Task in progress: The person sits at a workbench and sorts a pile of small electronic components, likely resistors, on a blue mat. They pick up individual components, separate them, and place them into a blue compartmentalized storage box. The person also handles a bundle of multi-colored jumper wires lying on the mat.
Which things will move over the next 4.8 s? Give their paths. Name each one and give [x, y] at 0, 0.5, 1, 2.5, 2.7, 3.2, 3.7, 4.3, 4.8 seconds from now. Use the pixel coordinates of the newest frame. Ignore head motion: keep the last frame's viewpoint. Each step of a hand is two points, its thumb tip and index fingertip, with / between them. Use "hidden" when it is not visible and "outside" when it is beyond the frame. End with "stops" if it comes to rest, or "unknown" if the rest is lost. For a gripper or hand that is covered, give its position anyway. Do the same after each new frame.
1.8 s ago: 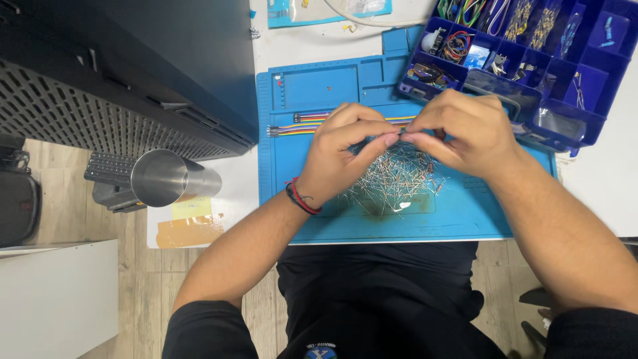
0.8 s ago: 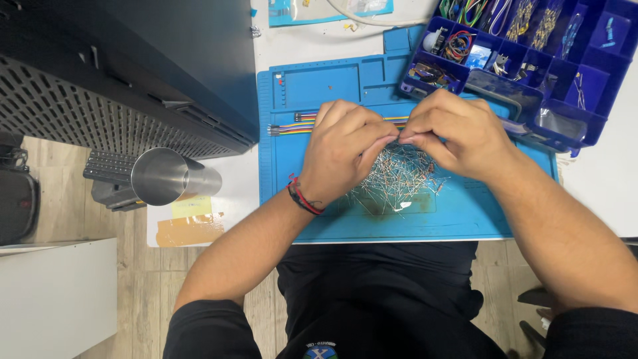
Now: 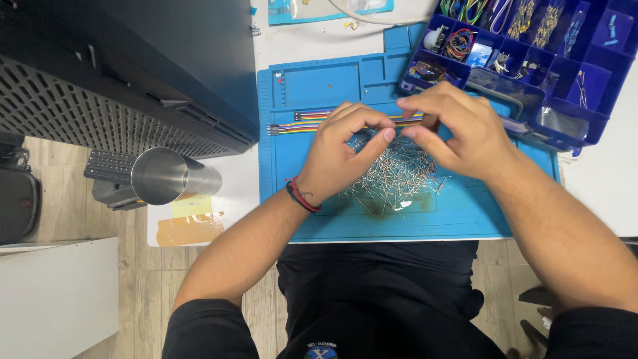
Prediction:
left hand: [392, 130]/[394, 126] [396, 135]/[399, 133] [394, 135]/[396, 131] [374, 118]/[384, 112] [378, 120]/[384, 116] [380, 120]/[385, 116] [371, 120]/[380, 105] [367, 142]/[367, 139] [386, 135]/[392, 132]
right hand: [405, 125]/[401, 105] [405, 123]/[399, 125] [405, 121]/[399, 130] [413, 113]/[441, 57] [539, 22]/outside outside [427, 159]/[452, 135] [405, 146]/[418, 137] [400, 134]/[400, 134]

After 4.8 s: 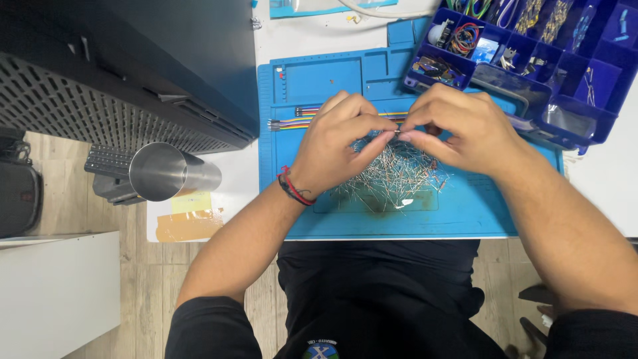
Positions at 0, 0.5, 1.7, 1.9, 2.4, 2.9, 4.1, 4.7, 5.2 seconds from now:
left hand: [389, 131]/[396, 129] [392, 135]/[396, 133] [387, 126]/[387, 118] [383, 121]/[385, 108] [360, 116]/[353, 63] [347, 197]/[323, 151] [380, 355]/[360, 228] [357, 188]/[354, 161] [352, 165]/[350, 162]

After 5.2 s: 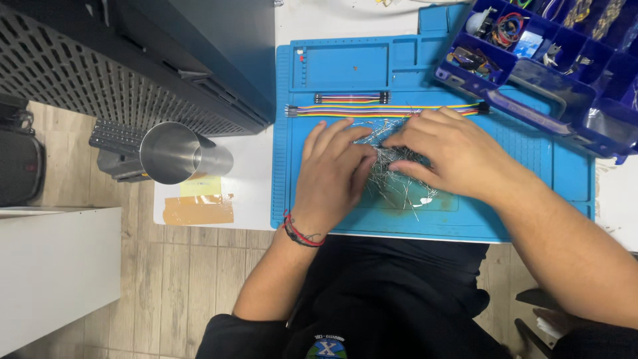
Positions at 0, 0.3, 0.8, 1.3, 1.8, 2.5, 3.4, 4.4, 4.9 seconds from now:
small resistor with wire leads: [382, 152] [377, 153] [391, 141] [390, 162] [387, 156] [385, 166] [387, 171] hidden hidden
left hand: [375, 161]/[372, 157] [365, 157]/[363, 155] [370, 161]/[366, 150] [390, 173]/[388, 160] [391, 175]/[385, 156] [380, 170]/[383, 163] [381, 175]/[386, 169] [365, 174]/[369, 162] [355, 164]/[361, 150]
right hand: [390, 165]/[394, 151] [383, 156]/[383, 151] [399, 137]/[402, 134] [390, 159]/[396, 158] [387, 160]/[393, 160] [388, 161]/[391, 161] [388, 166]/[394, 169] unknown

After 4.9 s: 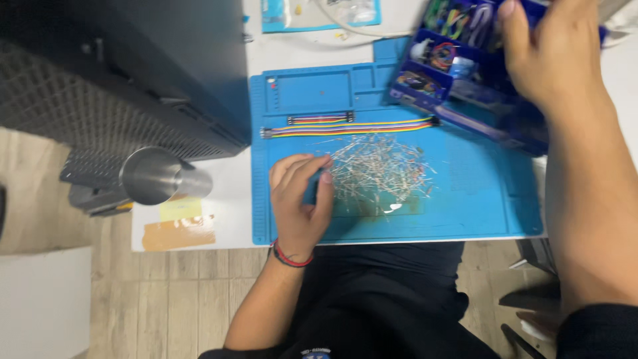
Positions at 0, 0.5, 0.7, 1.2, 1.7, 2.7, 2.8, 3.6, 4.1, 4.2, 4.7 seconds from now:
small resistor with wire leads: hidden hidden hidden [350, 161] [346, 164] [349, 167] [350, 167] [361, 148] [367, 136] [369, 133] [344, 170]
left hand: [325, 174]/[330, 160] [330, 175]/[330, 150] [336, 173]/[334, 152] [348, 174]/[341, 155] [341, 170]/[340, 165] [347, 174]/[344, 162] [345, 174]/[345, 165] [338, 175]/[345, 166] [344, 176]/[334, 161] [342, 176]/[333, 159] [342, 175]/[333, 151]

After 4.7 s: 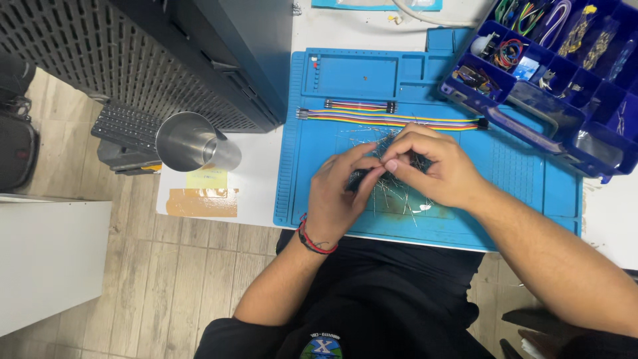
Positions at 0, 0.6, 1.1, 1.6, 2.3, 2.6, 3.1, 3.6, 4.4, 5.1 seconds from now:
left hand: [380, 169]/[376, 142] [382, 167]/[383, 155] [379, 167]/[384, 162] [380, 167]/[383, 160] [384, 169]/[384, 163] [381, 167]/[385, 160] [380, 166]/[385, 160] [380, 167]/[380, 160] [385, 173]/[388, 167] [383, 175]/[386, 170]

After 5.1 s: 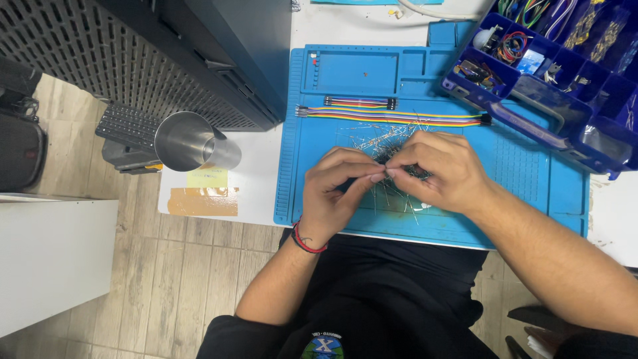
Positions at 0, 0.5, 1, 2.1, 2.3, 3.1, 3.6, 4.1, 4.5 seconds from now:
left hand: [382, 173]/[385, 169] [369, 166]/[372, 161] [386, 168]/[389, 164] [381, 162]/[368, 128] [380, 164]/[369, 127] [350, 151]/[350, 130] [348, 141]/[351, 135] [350, 130]/[345, 138] [348, 137]/[343, 141]
right hand: [386, 167]/[388, 166] [441, 125]/[442, 125] [625, 13]/outside [393, 150]/[399, 143] [397, 154]/[395, 136] [399, 160]/[403, 147] [404, 146]/[404, 138] stops

